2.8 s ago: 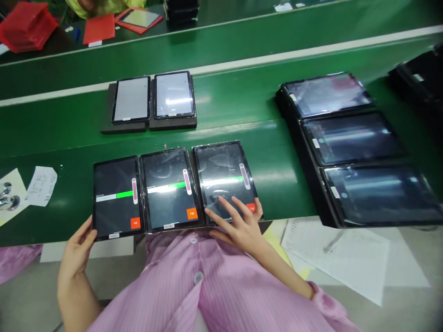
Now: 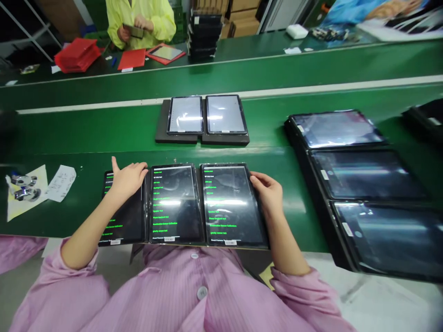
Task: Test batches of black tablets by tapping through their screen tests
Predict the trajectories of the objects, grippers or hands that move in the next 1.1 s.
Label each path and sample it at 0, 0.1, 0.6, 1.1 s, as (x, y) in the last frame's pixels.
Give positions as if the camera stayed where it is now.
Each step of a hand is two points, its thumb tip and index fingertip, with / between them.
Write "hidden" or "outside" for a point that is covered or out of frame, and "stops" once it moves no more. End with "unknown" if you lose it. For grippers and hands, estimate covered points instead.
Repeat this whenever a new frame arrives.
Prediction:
left hand: (146, 169)/(148, 167) (144, 170)/(145, 168) (144, 172)/(144, 168) (167, 170)/(171, 162)

